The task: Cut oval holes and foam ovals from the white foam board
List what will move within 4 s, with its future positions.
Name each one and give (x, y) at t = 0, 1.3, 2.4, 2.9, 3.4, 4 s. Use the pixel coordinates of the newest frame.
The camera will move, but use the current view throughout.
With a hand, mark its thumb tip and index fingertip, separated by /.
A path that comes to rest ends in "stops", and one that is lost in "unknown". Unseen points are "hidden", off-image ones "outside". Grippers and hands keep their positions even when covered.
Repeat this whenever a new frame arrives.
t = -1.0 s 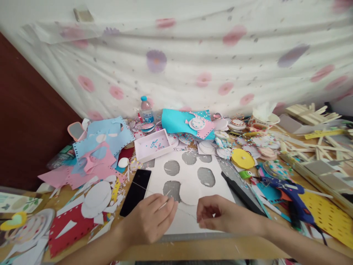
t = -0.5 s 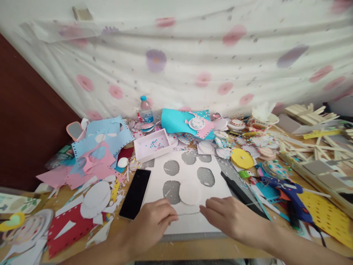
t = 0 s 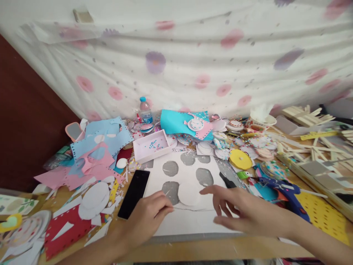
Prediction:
thin metal wire: (190, 210) (189, 216) (192, 223) (193, 217) (190, 234) (203, 261)
left hand: (172, 206)/(172, 214) (166, 208)/(167, 215) (178, 237)/(172, 241) (176, 222)/(188, 221) (172, 241)/(192, 244) outside
right hand: (212, 213)/(200, 198) (209, 225)/(199, 214) (220, 222)/(208, 217) (208, 219)/(206, 231) (218, 246)/(193, 247) (229, 264)/(205, 259)

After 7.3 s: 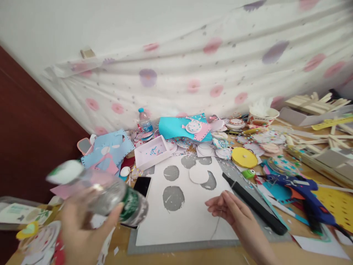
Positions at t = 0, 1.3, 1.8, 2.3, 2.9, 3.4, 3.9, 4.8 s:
thin metal wire: (219, 219) (217, 186) (245, 185) (226, 174) (185, 173) (193, 173) (186, 176) (179, 184)
clear plastic bottle with green label: (110, 195) (164, 193) (164, 190) (168, 190) (164, 188) (170, 192) (164, 196) (175, 199)
left hand: (130, 197)/(108, 187) (148, 220)/(156, 218) (154, 197)/(159, 180) (157, 181)/(175, 180) (154, 178)/(172, 182) (158, 178)/(179, 183) (152, 186)/(169, 184) (187, 206)/(177, 201)
right hand: (223, 191)/(220, 206) (222, 174)/(221, 180) (234, 179)/(234, 183) (230, 163)/(229, 168) (200, 160)/(201, 164) (200, 159)/(205, 164) (190, 164)/(194, 169) (182, 172)/(183, 181)

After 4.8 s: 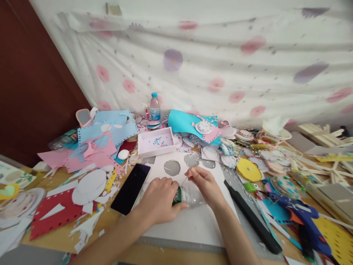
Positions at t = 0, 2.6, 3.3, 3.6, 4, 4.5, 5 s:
thin metal wire: (185, 180) (199, 151) (190, 173) (186, 172) (187, 179) (189, 185) (208, 189)
clear plastic bottle with green label: (176, 194) (180, 184) (176, 188) stops
left hand: (190, 205)/(178, 197) (173, 201)/(176, 187) (188, 193)/(179, 189) (187, 187)/(178, 184) (187, 187)/(177, 187) (187, 187)/(178, 185) (186, 185)/(179, 182)
right hand: (191, 169)/(189, 178) (183, 183)/(191, 175) (199, 159)/(196, 176) (206, 155)/(204, 174) (216, 173)/(214, 197) (216, 188)/(214, 211) (221, 185)/(207, 188)

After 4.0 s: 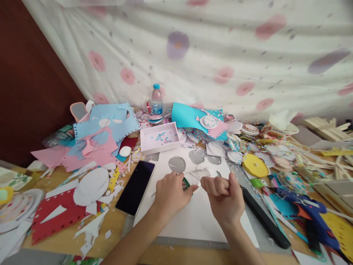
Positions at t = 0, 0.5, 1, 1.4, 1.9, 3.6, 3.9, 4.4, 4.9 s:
thin metal wire: (197, 178) (199, 184) (220, 189) (229, 196) (216, 192) (226, 207) (218, 204) (221, 201) (219, 199)
left hand: (196, 185)/(184, 185) (195, 185)/(186, 183) (194, 183)/(186, 180) (196, 185)/(201, 174) (194, 181)/(198, 171) (195, 183)/(199, 174) stops
right hand: (231, 172)/(227, 197) (229, 188)/(227, 211) (235, 184)/(219, 188) (234, 189)/(220, 192) (218, 195)/(214, 199) (292, 230)/(269, 231) (220, 207)/(216, 216) (220, 206)/(226, 210) (228, 207)/(224, 218)

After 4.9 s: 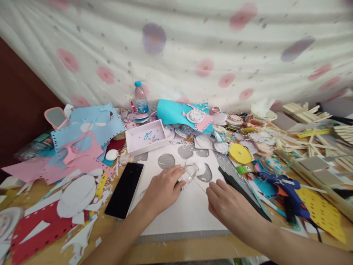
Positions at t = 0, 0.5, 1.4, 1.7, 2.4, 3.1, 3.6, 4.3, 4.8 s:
thin metal wire: (205, 191) (206, 193) (196, 191) (198, 194) (201, 196) (201, 241) (201, 253) outside (190, 236)
clear plastic bottle with green label: (175, 185) (175, 184) (174, 183) (174, 181) (172, 196) (174, 245) (180, 255) (175, 259) (168, 261)
left hand: (184, 181)/(188, 171) (183, 181)/(188, 170) (183, 181)/(187, 170) (182, 179)/(174, 177) (182, 179)/(170, 188) (168, 208)/(183, 221) (167, 226)/(192, 234) (166, 223)/(195, 236) (185, 252)/(180, 249)
right hand: (214, 198)/(211, 209) (209, 194)/(207, 203) (202, 206)/(206, 205) (199, 205)/(206, 207) (205, 202)/(213, 207) (207, 250)/(217, 262) outside outside (197, 217)/(207, 216)

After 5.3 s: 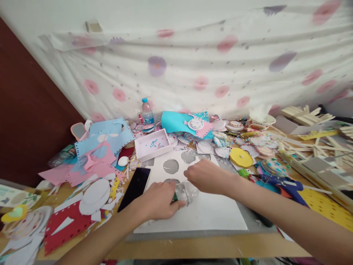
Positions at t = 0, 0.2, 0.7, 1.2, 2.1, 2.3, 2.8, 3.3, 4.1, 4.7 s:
thin metal wire: (186, 191) (186, 190) (187, 192) (187, 190) (186, 178) (187, 176) (189, 176) hidden hidden hidden
clear plastic bottle with green label: (174, 195) (176, 193) (177, 194) (177, 193) (173, 204) (174, 203) (174, 196) (169, 202) stops
left hand: (185, 201)/(176, 192) (184, 198)/(179, 188) (184, 198)/(184, 178) (184, 197)/(188, 178) (177, 187)/(176, 171) (174, 184)/(176, 172) (173, 177)/(179, 173) (173, 180)/(188, 199) (172, 181)/(185, 203) (172, 182)/(185, 202)
right hand: (194, 178)/(194, 181) (194, 182)/(194, 185) (193, 191)/(200, 205) (193, 187)/(203, 206) (189, 174)/(195, 177) (190, 175)/(195, 176) (192, 176)/(197, 176) (194, 186)/(183, 172) (194, 193)/(185, 175) (195, 187)/(189, 176)

